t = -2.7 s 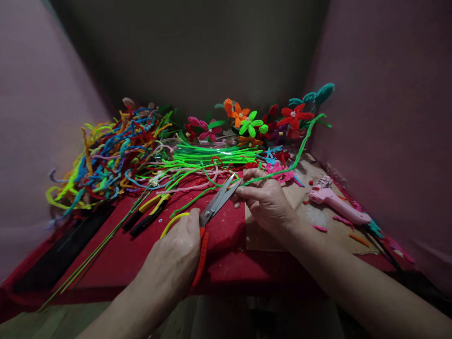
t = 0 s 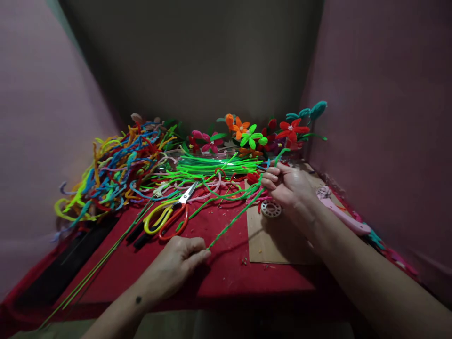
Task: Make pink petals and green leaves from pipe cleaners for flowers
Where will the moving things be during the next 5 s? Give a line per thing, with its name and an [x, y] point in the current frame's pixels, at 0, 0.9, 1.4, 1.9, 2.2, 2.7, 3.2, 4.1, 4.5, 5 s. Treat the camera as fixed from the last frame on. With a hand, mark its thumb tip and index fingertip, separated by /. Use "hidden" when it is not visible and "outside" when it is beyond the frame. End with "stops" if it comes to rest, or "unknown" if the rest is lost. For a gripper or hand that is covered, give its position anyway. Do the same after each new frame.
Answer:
twisted green pipe cleaner: [249, 204] [232, 253] [228, 249] [227, 248] [224, 253] [229, 237] [225, 230] [241, 198] [241, 181] [245, 180]
twisted green pipe cleaner: [215, 199] [215, 199] [215, 199] [217, 182] [192, 165] [229, 199] [226, 221] [236, 200] [238, 183] [242, 183]
left hand: [209, 252]/[192, 267] [213, 183]/[213, 187] [225, 192]/[224, 192] [217, 181]/[212, 191] [195, 160]/[199, 161] [240, 199]/[232, 210] [249, 216]/[250, 226] [236, 206]/[227, 218] [226, 193]/[221, 205] [231, 198]/[226, 210]
right hand: [271, 165]/[274, 164] [255, 183]/[246, 190] [244, 194]/[243, 190] [246, 193]/[241, 188] [245, 193]/[240, 190] [254, 178]/[249, 172] [260, 175]/[257, 175] [292, 149]/[287, 164] [267, 160]/[263, 157] [242, 179]/[237, 185]

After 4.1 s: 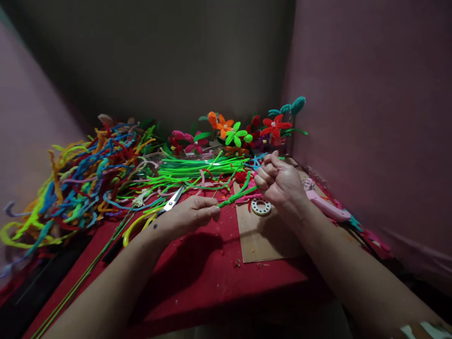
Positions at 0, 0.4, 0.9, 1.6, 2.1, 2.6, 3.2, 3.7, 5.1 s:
twisted green pipe cleaner: [230, 200] [229, 182] [233, 181] [240, 192] [237, 189] [240, 176] [229, 197] [234, 192] [229, 193]
twisted green pipe cleaner: [225, 202] [225, 184] [229, 184] [235, 196] [233, 191] [234, 181] [221, 197] [173, 150] [218, 198]
left hand: [225, 209]/[216, 222] [213, 196]/[210, 208] [219, 200]/[215, 214] [223, 205]/[220, 218] [218, 203]/[212, 216] [216, 202]/[217, 214] [225, 204]/[221, 208] [184, 176]/[181, 176] [220, 204]/[224, 204]
right hand: [276, 145]/[273, 160] [253, 158]/[249, 155] [229, 180]/[224, 187] [290, 134]/[284, 149] [293, 133]/[292, 145] [242, 174]/[239, 176] [223, 189]/[226, 198] [235, 179]/[229, 177] [221, 198]/[211, 188]

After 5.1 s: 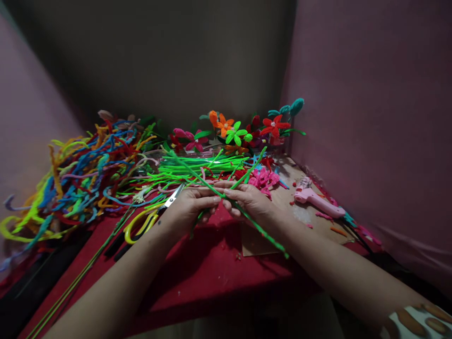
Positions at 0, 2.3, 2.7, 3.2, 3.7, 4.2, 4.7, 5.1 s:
twisted green pipe cleaner: [231, 189] [231, 188] [229, 185] [241, 186] [246, 192] [238, 208] [247, 193] [249, 189]
twisted green pipe cleaner: [220, 194] [221, 190] [223, 185] [235, 186] [239, 197] [230, 214] [240, 197] [242, 194]
left hand: [221, 200]/[226, 200] [225, 204]/[226, 209] [220, 204]/[223, 211] [223, 209]/[233, 199] [221, 193]/[230, 193] [218, 168]/[223, 159] [200, 162]/[211, 165] [197, 179]/[207, 178]
right hand: [223, 193]/[213, 184] [221, 193]/[218, 195] [220, 196]/[223, 200] [239, 184]/[232, 192] [244, 190]/[239, 201] [235, 208]/[233, 222] [250, 188]/[245, 196] [253, 182]/[253, 184]

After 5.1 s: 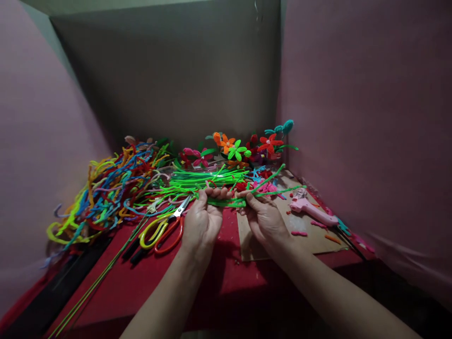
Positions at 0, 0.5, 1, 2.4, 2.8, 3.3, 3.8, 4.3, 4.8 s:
twisted green pipe cleaner: [244, 198] [236, 210] [233, 214] [229, 213] [227, 214] [226, 212] [219, 192] [229, 177] [223, 198]
twisted green pipe cleaner: [239, 202] [230, 212] [225, 216] [223, 214] [222, 215] [220, 213] [213, 192] [224, 178] [222, 202]
left hand: [202, 190]/[210, 189] [188, 191]/[192, 192] [182, 191]/[185, 191] [168, 197]/[165, 210] [159, 206]/[157, 211] [158, 196]/[163, 197] [123, 194]/[130, 195] [221, 186]/[220, 193] [228, 191]/[227, 203]
right hand: [247, 192]/[247, 193] [244, 208]/[240, 209] [241, 214]/[234, 218] [257, 192]/[250, 208] [271, 190]/[266, 207] [282, 187]/[278, 217] [290, 159]/[285, 189] [260, 138]/[258, 159] [221, 186]/[222, 193]

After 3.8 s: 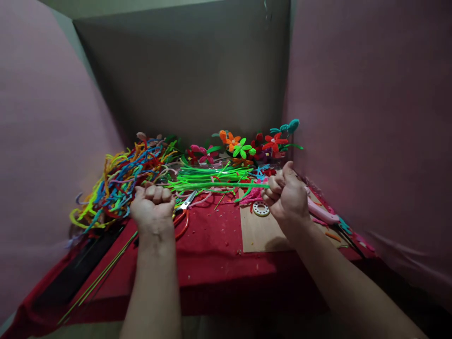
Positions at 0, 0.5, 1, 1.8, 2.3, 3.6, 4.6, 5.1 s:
twisted green pipe cleaner: [223, 186] [233, 172] [227, 193] [223, 197] [225, 196] [224, 195] [223, 192] [225, 189]
twisted green pipe cleaner: [218, 186] [229, 173] [226, 196] [222, 195] [223, 193] stops
left hand: [136, 185]/[143, 186] [226, 181]/[224, 187] [232, 186]/[231, 197] [222, 184]/[215, 186] [221, 185]/[215, 189] [224, 193]/[225, 197] [223, 193]/[224, 188] [226, 188]/[224, 193]
right hand: [292, 157]/[286, 185] [263, 136]/[261, 156] [225, 181]/[226, 188] [222, 199]/[220, 201] [223, 198]/[223, 201] [224, 198]/[226, 200] [226, 195]/[227, 197] [226, 191]/[228, 195]

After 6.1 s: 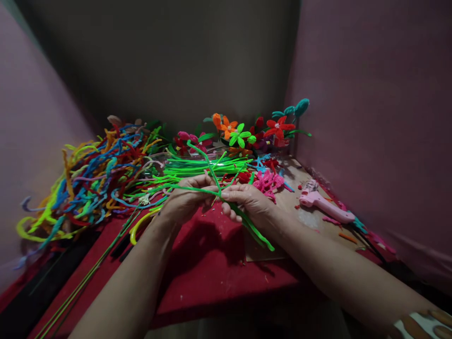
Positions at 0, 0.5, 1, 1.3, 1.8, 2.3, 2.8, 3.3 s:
twisted green pipe cleaner: [220, 193] [224, 192] [222, 196] [222, 202] [214, 200] [220, 193] [222, 196] [222, 187]
twisted green pipe cleaner: [217, 194] [220, 193] [219, 199] [225, 203] [211, 197] [216, 194] [218, 198] [218, 183]
left hand: [219, 189]/[216, 191] [216, 192]/[226, 190] [216, 203]/[223, 200] [211, 208]/[216, 212] [216, 200]/[196, 203] [216, 194]/[216, 203] [220, 200]/[223, 203] [226, 190]/[219, 199]
right hand: [222, 196]/[222, 202] [225, 196]/[231, 197] [224, 201]/[232, 203] [220, 199]/[226, 204] [224, 208]/[223, 217] [225, 192]/[227, 199] [225, 196]/[229, 203] [229, 197]/[225, 202]

